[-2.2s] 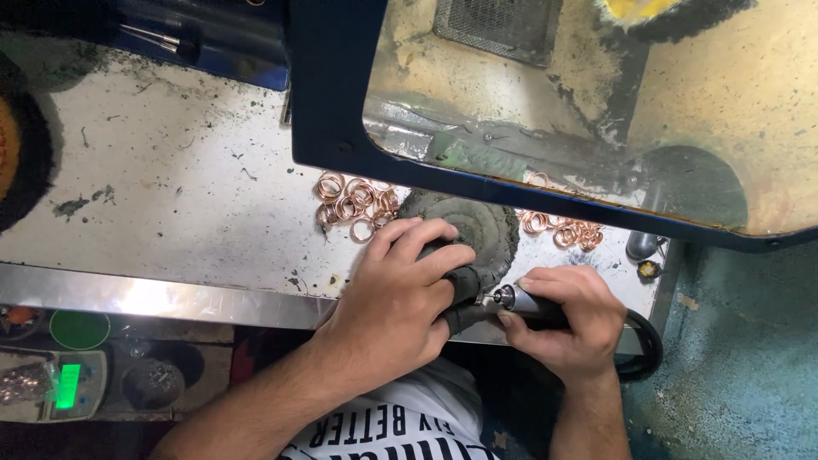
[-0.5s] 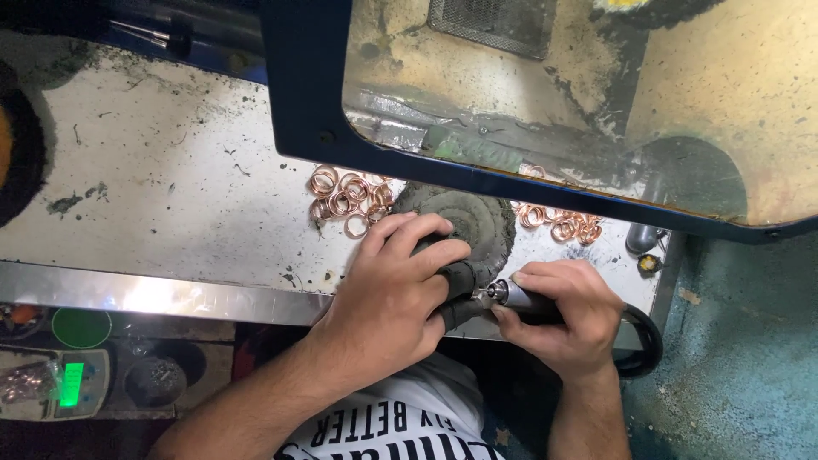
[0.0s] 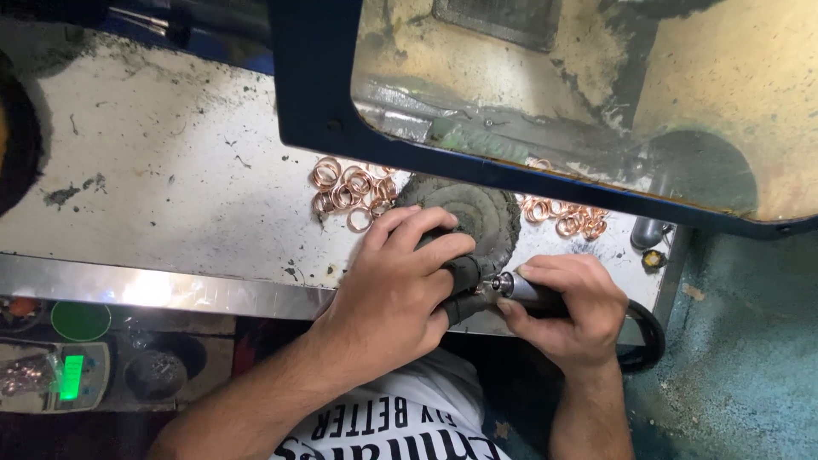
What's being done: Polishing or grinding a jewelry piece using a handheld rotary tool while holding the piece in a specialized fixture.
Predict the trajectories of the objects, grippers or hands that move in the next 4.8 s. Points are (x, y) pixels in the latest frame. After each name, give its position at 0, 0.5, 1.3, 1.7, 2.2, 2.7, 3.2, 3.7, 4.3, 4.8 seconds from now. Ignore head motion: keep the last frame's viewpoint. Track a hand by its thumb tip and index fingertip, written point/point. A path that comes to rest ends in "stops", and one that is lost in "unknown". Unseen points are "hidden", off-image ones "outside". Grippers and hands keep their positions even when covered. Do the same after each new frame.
grey handheld rotary tool: (532, 291) (532, 294) (594, 289) (594, 292) (594, 291) (626, 254) (646, 255) (620, 263) (529, 260) (550, 266)
left hand: (436, 299)/(433, 299) (437, 301)/(436, 294) (444, 302)/(437, 298) (455, 303)/(443, 280) (382, 231)/(343, 175) (434, 341)/(417, 340) (441, 347)/(423, 332) (425, 347)/(412, 341) (473, 303)/(462, 273) (448, 301)/(442, 287)
right hand: (500, 297)/(526, 270) (501, 298)/(531, 274) (563, 287)/(602, 276) (565, 283)/(600, 273) (564, 283)/(601, 274) (594, 239)/(630, 229) (616, 243)/(647, 226) (575, 256)/(596, 219) (493, 282)/(526, 217) (495, 284)/(542, 225)

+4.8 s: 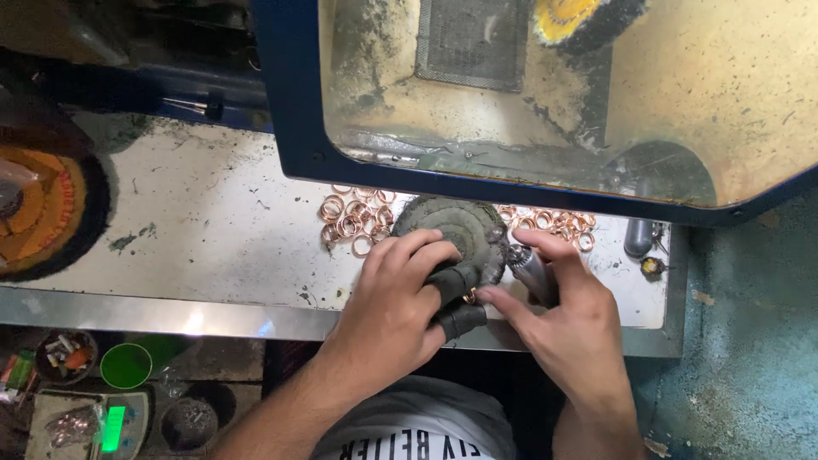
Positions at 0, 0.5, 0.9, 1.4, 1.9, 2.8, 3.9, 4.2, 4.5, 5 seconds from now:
grey handheld rotary tool: (533, 273) (529, 264) (529, 260) (556, 271) (537, 255) (546, 268) (545, 241) (531, 231) (532, 230) (559, 291)
left hand: (443, 314)/(435, 301) (433, 313)/(427, 303) (439, 312)/(434, 298) (446, 314)/(436, 304) (451, 305)/(436, 297) (452, 316)/(443, 304) (464, 312)/(448, 299) (479, 318)/(446, 302) (451, 311)/(441, 304) (458, 311)/(440, 302)
right hand: (486, 296)/(520, 236) (481, 287)/(519, 226) (485, 292)/(520, 224) (496, 298)/(536, 236) (482, 283)/(526, 213) (487, 299)/(537, 228) (522, 236)/(554, 227) (510, 228)/(550, 243) (513, 226)/(552, 240) (536, 291)/(560, 272)

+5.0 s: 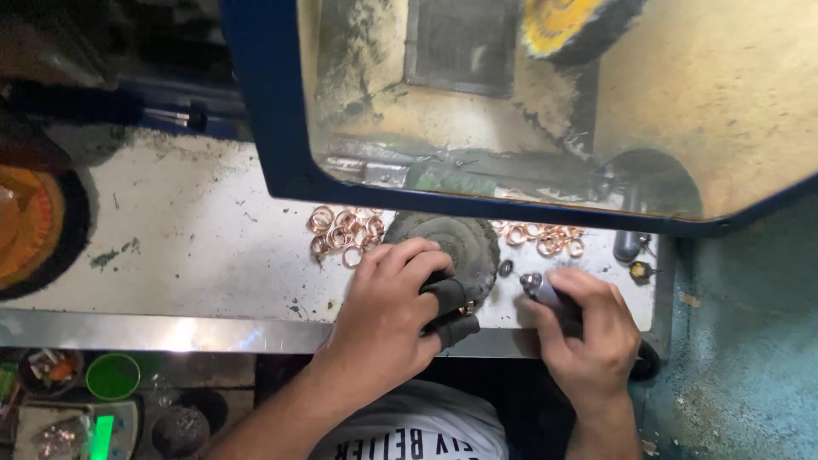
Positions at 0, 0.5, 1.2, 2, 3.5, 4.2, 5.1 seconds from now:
grey handheld rotary tool: (552, 299) (522, 311) stops
left hand: (452, 320)/(434, 311) (428, 324)/(434, 314) stops
right hand: (530, 299)/(553, 279) (490, 313)/(515, 287) stops

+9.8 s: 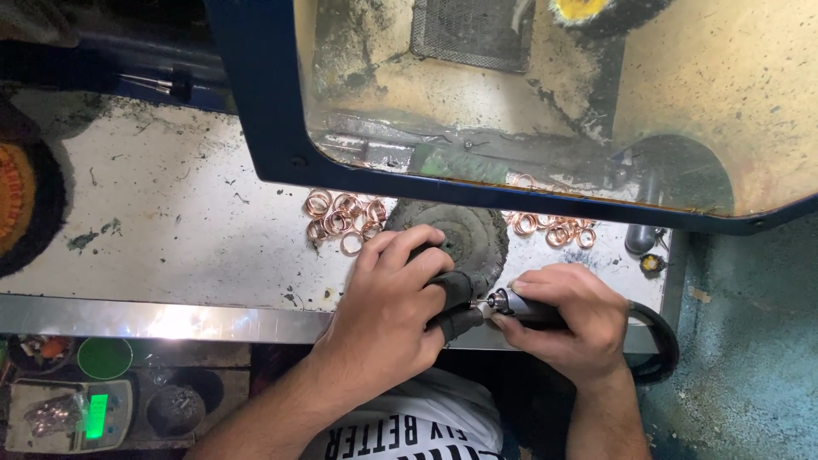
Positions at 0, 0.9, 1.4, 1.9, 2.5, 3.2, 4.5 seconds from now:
grey handheld rotary tool: (527, 308) (528, 306) (526, 308) (579, 296) (574, 292) (578, 296) (628, 250)
rose-gold ring: (476, 304) (476, 302) (473, 303) (475, 297) (476, 297) (448, 297) hidden
left hand: (425, 321)/(426, 317) (427, 320)/(428, 313) (432, 321)/(434, 309) (450, 314)/(428, 306) (479, 319)/(433, 306) (458, 333)/(416, 280) (400, 313)/(402, 280)
right hand: (493, 312)/(521, 287) (493, 310)/(519, 284) (491, 310)/(519, 287) (547, 295)/(584, 282) (542, 287)/(581, 274) (549, 292)/(585, 276) (601, 246)/(624, 233)

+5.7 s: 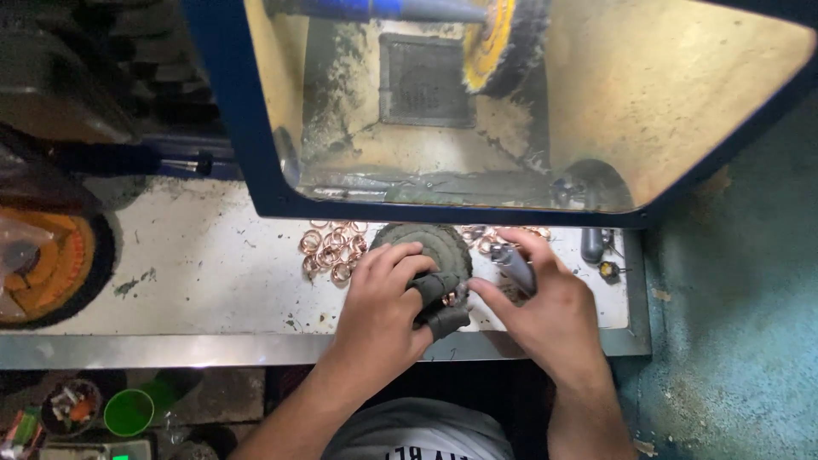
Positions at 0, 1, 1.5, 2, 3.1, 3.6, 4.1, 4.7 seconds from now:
grey handheld rotary tool: (515, 268) (511, 280) (512, 284) (508, 280) (506, 247) (517, 302) (496, 307) (498, 309)
left hand: (448, 316)/(430, 296) (444, 321)/(424, 311) (455, 319)/(427, 310) (454, 319)/(429, 307) (454, 323)/(426, 314) (430, 325)/(419, 322) (449, 316)/(421, 313) (428, 321)/(420, 318)
right hand: (473, 286)/(502, 230) (458, 315)/(496, 247) (458, 316)/(497, 253) (454, 313)/(499, 246) (485, 249)/(524, 255) (490, 305)/(513, 285) (471, 313)/(487, 288) (471, 319)/(491, 290)

